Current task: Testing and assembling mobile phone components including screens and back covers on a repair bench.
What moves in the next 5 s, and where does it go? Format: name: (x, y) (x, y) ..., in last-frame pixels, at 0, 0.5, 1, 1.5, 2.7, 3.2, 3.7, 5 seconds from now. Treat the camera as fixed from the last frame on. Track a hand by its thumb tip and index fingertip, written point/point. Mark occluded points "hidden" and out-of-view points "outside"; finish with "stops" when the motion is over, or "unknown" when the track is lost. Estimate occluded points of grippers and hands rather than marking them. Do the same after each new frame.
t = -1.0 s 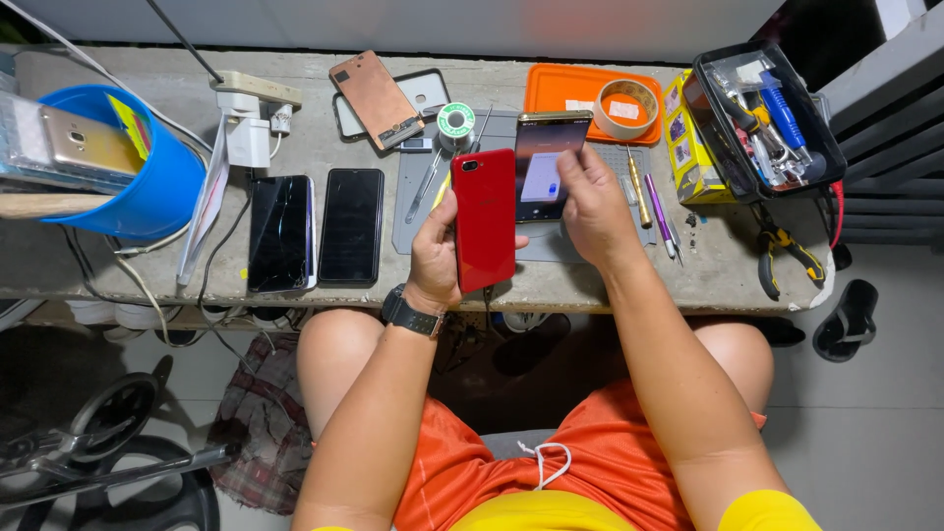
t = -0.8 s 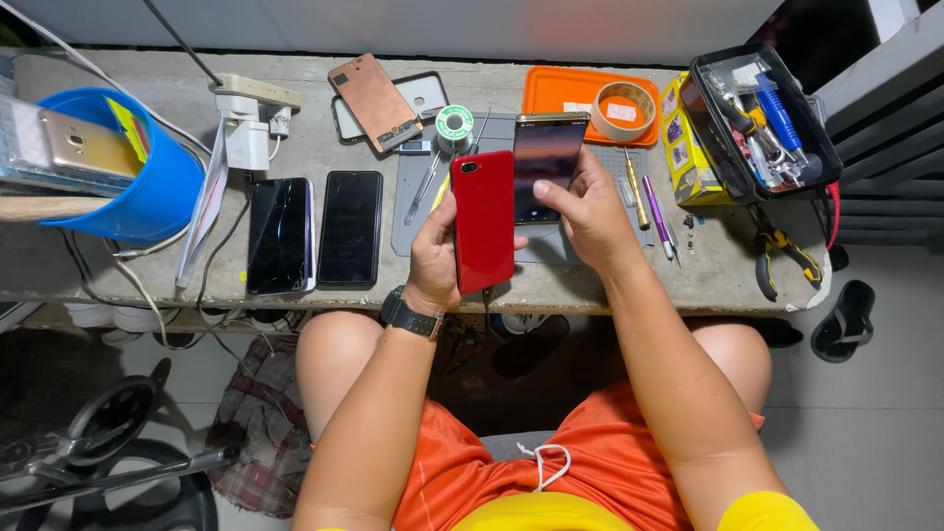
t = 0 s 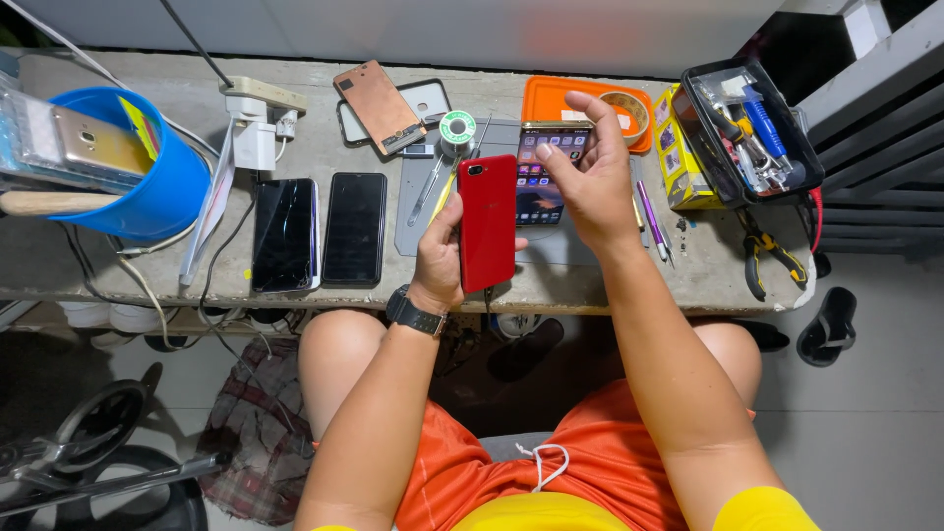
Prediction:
red smartphone: (487, 223) (486, 223) (485, 221) (487, 219) (491, 224) (492, 226) (496, 227) (513, 246)
gold-edged smartphone with lit screen: (550, 174) (548, 175) (548, 170) (549, 167) (555, 175) (561, 179) (563, 183) (576, 205)
left hand: (455, 196)/(500, 190) (454, 197)/(500, 193) (458, 202)/(491, 186) (460, 201)/(490, 183) (459, 198)/(497, 185) (459, 198)/(499, 185) (464, 200)/(503, 187) (486, 211)/(528, 210)
right hand: (542, 150)/(567, 98) (536, 195)/(586, 102) (546, 205)/(602, 103) (546, 211)/(588, 129) (560, 193)/(586, 133) (571, 190)/(593, 138) (579, 187)/(590, 139) (606, 154)/(584, 161)

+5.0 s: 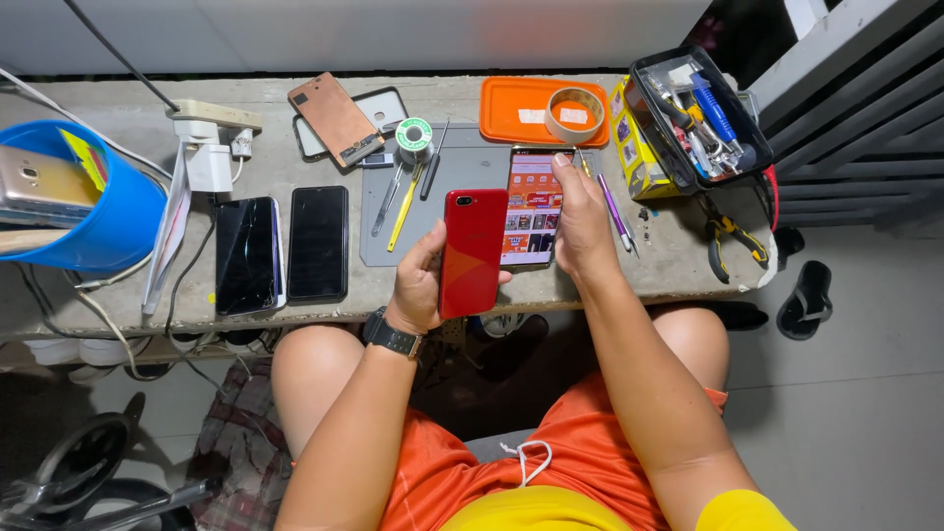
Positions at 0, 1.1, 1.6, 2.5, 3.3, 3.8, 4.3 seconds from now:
red smartphone: (472, 252) (448, 239) (443, 242) (432, 227) (431, 232) stops
gold-edged smartphone with lit screen: (533, 207) (512, 198) (550, 200) (498, 323) (520, 380) stops
left hand: (442, 219)/(483, 216) (410, 208)/(456, 192) (406, 213)/(461, 198) (384, 197)/(439, 192) (383, 206)/(456, 199) stops
right hand: (556, 154)/(537, 162) (538, 198)/(538, 161) (594, 207)/(582, 152) (555, 332)/(524, 262) (581, 408)/(551, 310) (571, 416)/(552, 314) (565, 416)/(552, 314)

